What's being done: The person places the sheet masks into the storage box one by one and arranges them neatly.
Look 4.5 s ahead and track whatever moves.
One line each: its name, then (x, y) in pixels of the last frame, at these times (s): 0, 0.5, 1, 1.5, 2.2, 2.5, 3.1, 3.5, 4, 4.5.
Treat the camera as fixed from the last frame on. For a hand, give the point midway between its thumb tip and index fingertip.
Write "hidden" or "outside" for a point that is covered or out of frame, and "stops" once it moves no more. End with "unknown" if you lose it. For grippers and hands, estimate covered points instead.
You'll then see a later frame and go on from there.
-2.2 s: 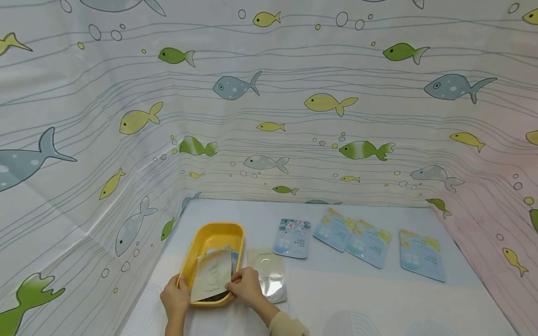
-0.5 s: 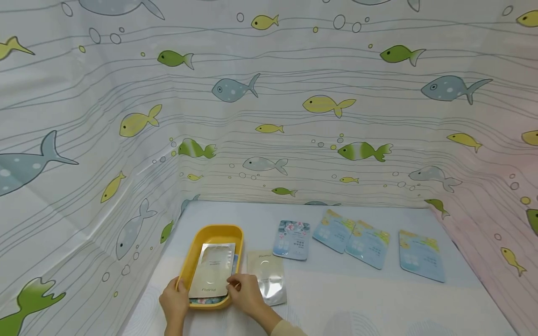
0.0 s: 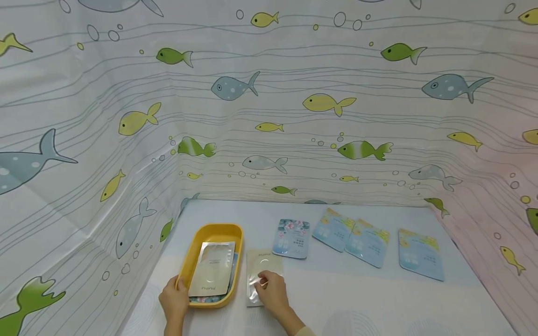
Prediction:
silver-gold sheet mask packet: (265, 274) (265, 274) (265, 277) (265, 277) (265, 275) (265, 276) (265, 274) (262, 266) (260, 262) (252, 256)
right hand: (252, 283) (275, 292) (277, 298) (277, 299) (277, 296) (278, 296) (278, 291) (278, 286) (275, 280) (267, 273)

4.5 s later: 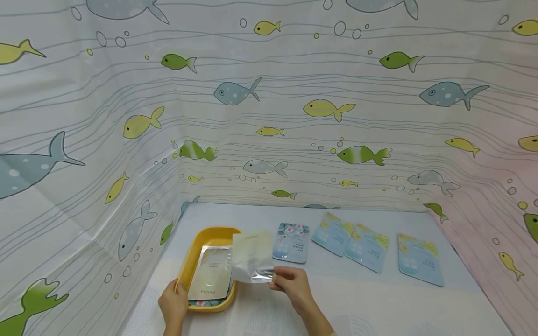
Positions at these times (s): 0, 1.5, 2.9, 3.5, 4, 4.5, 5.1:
silver-gold sheet mask packet: (253, 259) (226, 258) (213, 276) stops
right hand: (268, 276) (238, 274) (225, 289) (223, 289) (229, 291) (290, 281) (365, 284)

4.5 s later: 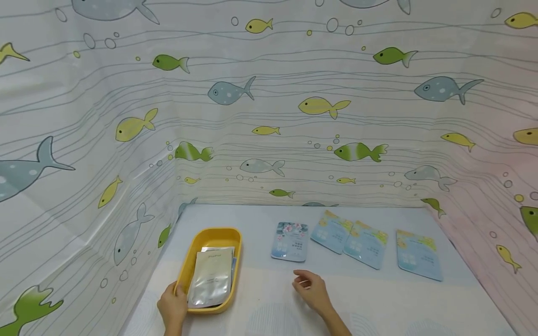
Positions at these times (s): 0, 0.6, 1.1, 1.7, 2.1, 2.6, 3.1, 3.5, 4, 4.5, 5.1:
blue and yellow sheet mask packet: (418, 255) (418, 255) (418, 255) (418, 255) (418, 252) (417, 252) (416, 254) (416, 255) (407, 253) (383, 248) (323, 247)
right hand: (288, 280) (364, 282) (418, 286) (438, 282) (438, 281) (434, 281) (436, 282) (428, 286) (421, 276) (397, 274) (338, 269)

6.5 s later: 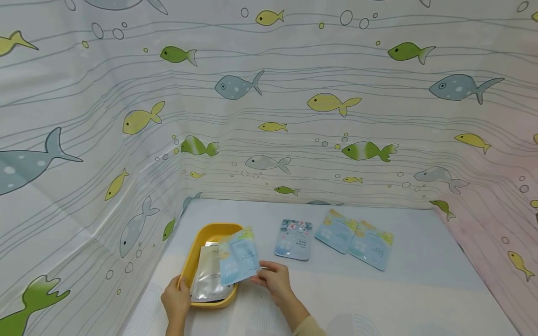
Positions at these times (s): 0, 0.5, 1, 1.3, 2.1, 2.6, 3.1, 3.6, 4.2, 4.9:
blue and yellow sheet mask packet: (238, 257) (233, 263) (220, 278) (215, 282) (212, 282) (214, 278) stops
right hand: (251, 271) (245, 274) (236, 283) (231, 286) (225, 289) (231, 281) (223, 288) (220, 291) (238, 279) (283, 270)

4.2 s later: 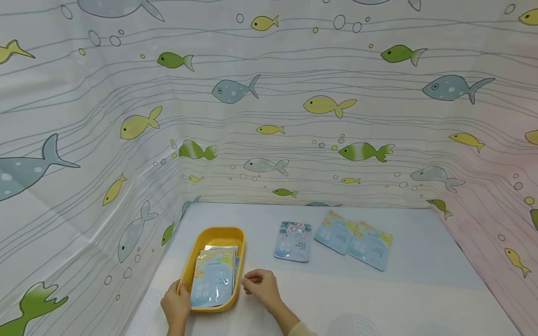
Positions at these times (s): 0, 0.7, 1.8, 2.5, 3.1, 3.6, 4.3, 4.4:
right hand: (238, 282) (282, 272) (349, 265) (385, 270) (381, 268) (380, 270) (385, 272) (385, 273)

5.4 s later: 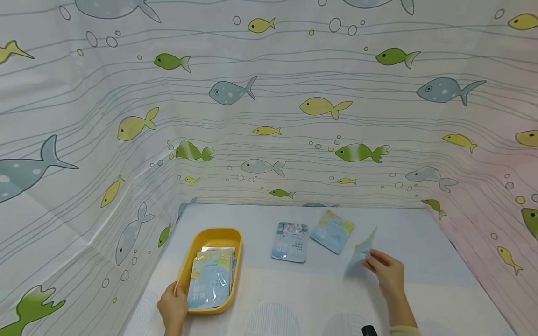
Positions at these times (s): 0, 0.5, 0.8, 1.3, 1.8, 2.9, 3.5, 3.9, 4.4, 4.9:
blue and yellow sheet mask packet: (361, 252) (331, 251) (303, 247) (262, 246) (230, 255) (213, 273) stops
right hand: (363, 255) (335, 249) (307, 246) (261, 247) (225, 261) (223, 283) (222, 287) (223, 289) (236, 284) (277, 264)

